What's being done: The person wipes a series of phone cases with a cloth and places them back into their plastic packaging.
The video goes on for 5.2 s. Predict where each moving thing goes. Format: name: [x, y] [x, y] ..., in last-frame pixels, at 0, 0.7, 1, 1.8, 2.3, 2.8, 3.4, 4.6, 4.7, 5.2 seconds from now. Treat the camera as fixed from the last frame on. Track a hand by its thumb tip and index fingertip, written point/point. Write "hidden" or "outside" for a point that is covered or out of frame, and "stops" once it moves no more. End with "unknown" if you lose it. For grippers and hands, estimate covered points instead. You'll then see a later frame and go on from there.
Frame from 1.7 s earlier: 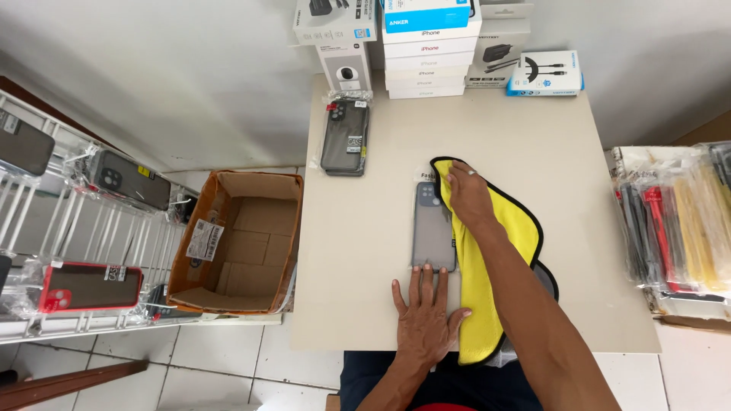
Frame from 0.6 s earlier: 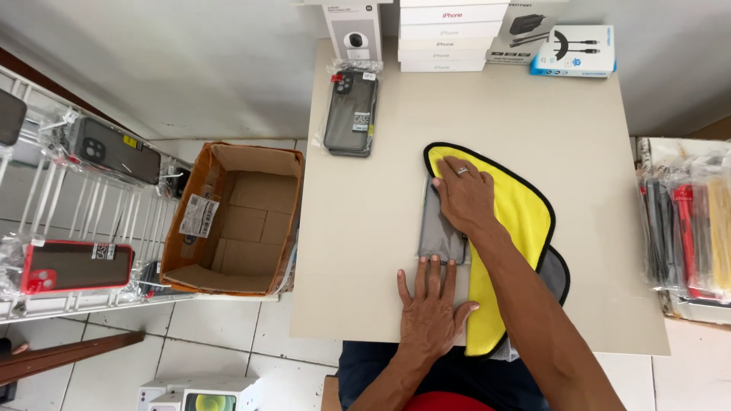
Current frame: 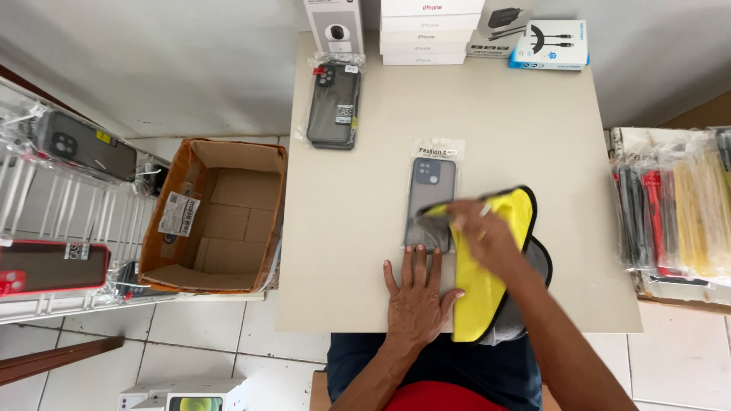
yellow and gray cleaning cloth: [493, 260] [492, 232] [526, 215] [537, 240] [541, 231] [539, 234] [481, 252] [486, 230] [489, 229] [510, 232]
bagged blue-edged phone case with yellow sticker: [431, 202] [431, 202] [431, 202] [439, 196] [413, 190] [404, 190] [420, 189] [415, 210] stops
left hand: [462, 289]/[437, 252] [463, 296]/[439, 257] [461, 285]/[440, 263] [446, 246]/[432, 224] [398, 217]/[380, 207] [423, 239]/[410, 217] [417, 263]/[417, 244] [428, 262]/[420, 243] [428, 262]/[420, 243] [429, 261]/[418, 237]
right hand: [462, 210]/[447, 211] [432, 210]/[441, 177] [477, 178]/[492, 162] [517, 210]/[538, 191] [513, 206]/[537, 186] [512, 209]/[522, 191] [403, 255]/[404, 225] [416, 159]/[417, 152] [424, 156]/[425, 148] [442, 239]/[435, 226]

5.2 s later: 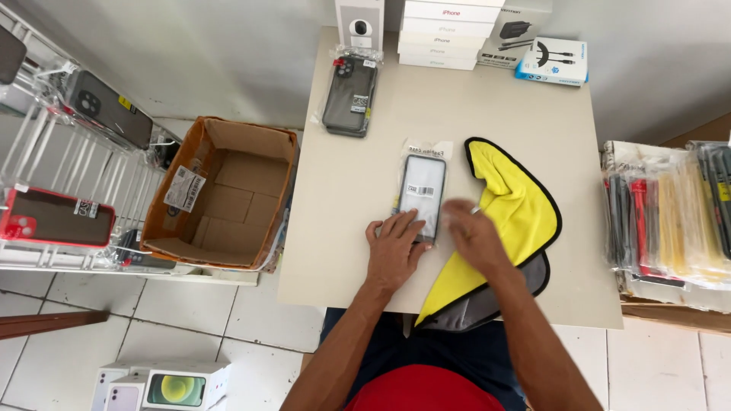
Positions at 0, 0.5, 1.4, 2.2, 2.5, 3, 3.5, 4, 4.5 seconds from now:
bagged blue-edged phone case with yellow sticker: [420, 195] [422, 197] [415, 197] [419, 197] [422, 199] [424, 201] [432, 217] [436, 248] [424, 256]
left hand: [432, 244]/[423, 222] [412, 254]/[407, 224] [414, 234]/[410, 237] [413, 232]/[398, 212] [417, 237]/[402, 214] [408, 214]/[414, 222] [428, 233]/[425, 244] [440, 263]/[426, 268] [420, 187]/[421, 215]
right hand: [445, 225]/[440, 213] [425, 247]/[424, 237] [423, 252]/[423, 246] [430, 250]/[419, 240] [442, 228]/[448, 215] [438, 233]/[444, 216] [422, 261]/[421, 245] [463, 178]/[459, 188] [447, 188]/[438, 198]

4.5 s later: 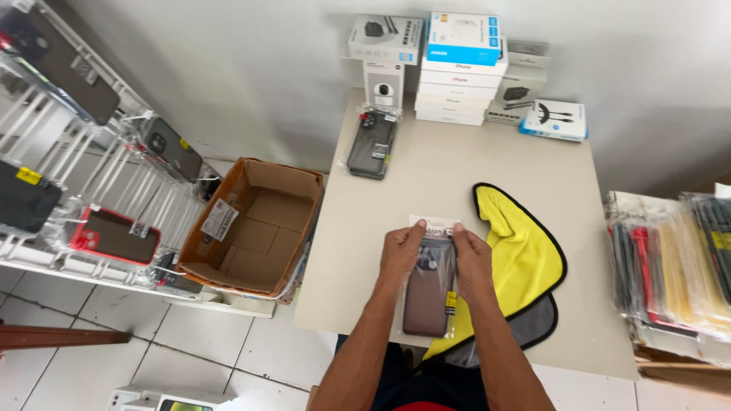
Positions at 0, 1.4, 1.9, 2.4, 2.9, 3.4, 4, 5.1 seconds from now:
bagged blue-edged phone case with yellow sticker: [428, 283] [435, 224] [434, 171] [424, 169] [422, 166] [419, 156] [433, 157] [433, 157]
bagged dark phone case with red sticker: [372, 143] [372, 143] [372, 143] [372, 143] [372, 143] [372, 143] [383, 154] [403, 228]
left hand: [426, 220]/[427, 245] [392, 215]/[400, 212] [390, 210]/[398, 212] [389, 215]/[398, 217] [390, 214]/[398, 218] [391, 214]/[398, 218] [398, 186]/[364, 163] [418, 267]/[382, 236]
right hand: [451, 222]/[442, 231] [454, 237]/[458, 224] [449, 180]/[456, 176] [438, 177]/[446, 175] [439, 175]/[445, 172] [439, 180]/[449, 172] [438, 237]/[441, 222] [420, 229]/[425, 228]

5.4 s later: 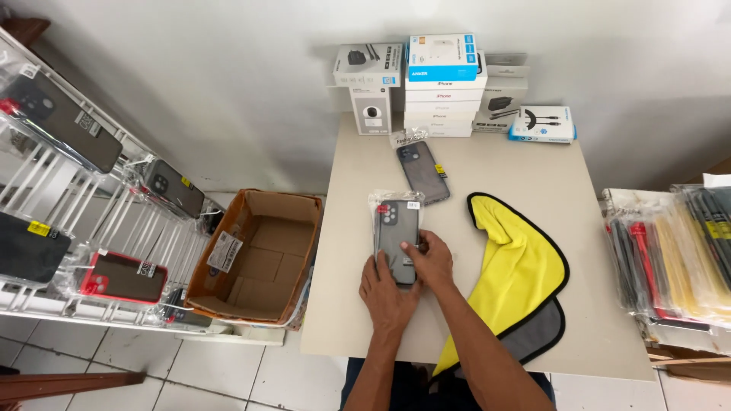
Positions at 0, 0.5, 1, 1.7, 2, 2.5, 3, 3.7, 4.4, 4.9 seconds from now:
bagged dark phone case with red sticker: [397, 240] [431, 252] [431, 272] [431, 277] [430, 281] [427, 274] [429, 263] [427, 266] [411, 257] [357, 251]
bagged gray phone case with yellow sticker: hidden [370, 226] [370, 226] [370, 226] [370, 226] [370, 226] [370, 226] [370, 226] [370, 226] [382, 238]
left hand: [421, 279]/[381, 252] [411, 258]/[404, 244] [427, 264]/[427, 269] [423, 230]/[429, 240] [417, 232]/[420, 249] [402, 222]/[410, 250] [413, 237]/[412, 241] [405, 226]/[411, 242] [400, 234]/[397, 237] [344, 234]/[342, 237]
right hand: [401, 245]/[414, 234] [441, 253]/[442, 247] [448, 232]/[448, 232] [464, 225]/[455, 233] [450, 230]/[448, 241] [452, 240]/[449, 255] [455, 233]/[449, 247] [438, 247]/[434, 250] [440, 242]/[434, 239] [411, 264]/[414, 250]

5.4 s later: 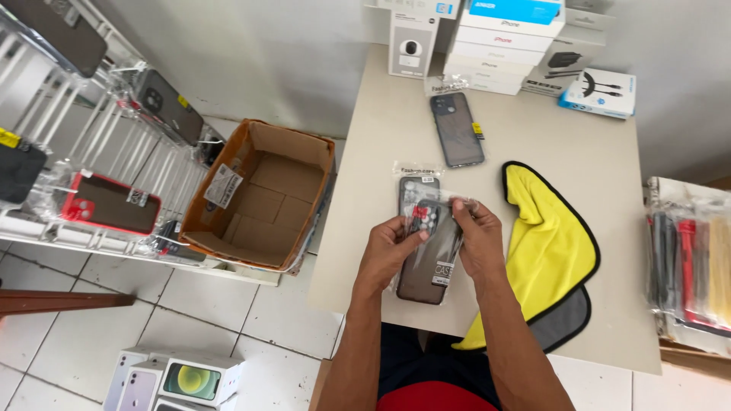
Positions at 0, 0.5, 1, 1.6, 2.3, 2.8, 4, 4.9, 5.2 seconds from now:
bagged dark phone case with red sticker: [431, 250] [439, 246] [430, 225] [405, 232] [389, 214] [411, 180] [407, 113] stops
bagged gray phone case with yellow sticker: [416, 203] [416, 203] [416, 203] [416, 203] [416, 203] [416, 203] [436, 203] [457, 230] [465, 259]
left hand: [430, 231]/[424, 228] [419, 259]/[418, 256] [402, 239]/[399, 230] [402, 232]/[401, 213] [362, 212]/[387, 196] [411, 227]/[396, 207] [382, 136]/[376, 121] [433, 213]/[423, 190] [444, 239]/[439, 213]
right hand: [456, 201]/[453, 200] [475, 196]/[467, 197] [452, 226]/[447, 229] [441, 243]/[453, 223] [415, 261]/[410, 245] [424, 222]/[425, 219] [397, 260]/[424, 214] [435, 239]/[488, 206] [474, 202]/[474, 201]

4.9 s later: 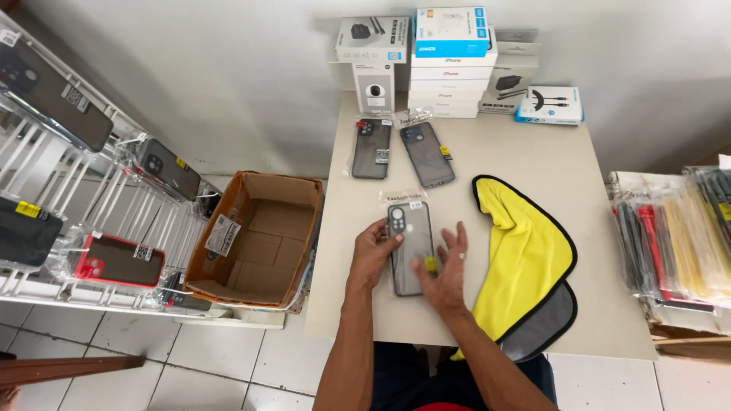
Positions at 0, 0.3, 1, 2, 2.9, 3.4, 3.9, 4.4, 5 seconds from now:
bagged blue-edged phone case with yellow sticker: [426, 153] [426, 153] [430, 162] [397, 139] stops
bagged gray phone case with yellow sticker: [411, 247] [422, 271] [414, 287] [419, 274] [410, 233] [410, 207] [413, 192] [391, 164] [373, 163]
left hand: [405, 237]/[395, 218] [418, 260]/[412, 237] [404, 227]/[409, 237] [404, 218]/[408, 231] [398, 215]/[395, 211] [395, 215]/[396, 214] [397, 201]/[398, 201] [364, 176]/[364, 173] [380, 193]/[358, 179]
right hand: [411, 261]/[455, 225] [442, 222]/[443, 222] [450, 203]/[457, 183] [460, 183]/[443, 190] [422, 234]/[423, 236] [414, 240]/[424, 225] [424, 228]/[432, 218] [407, 196]/[412, 186] [385, 182]/[393, 180]

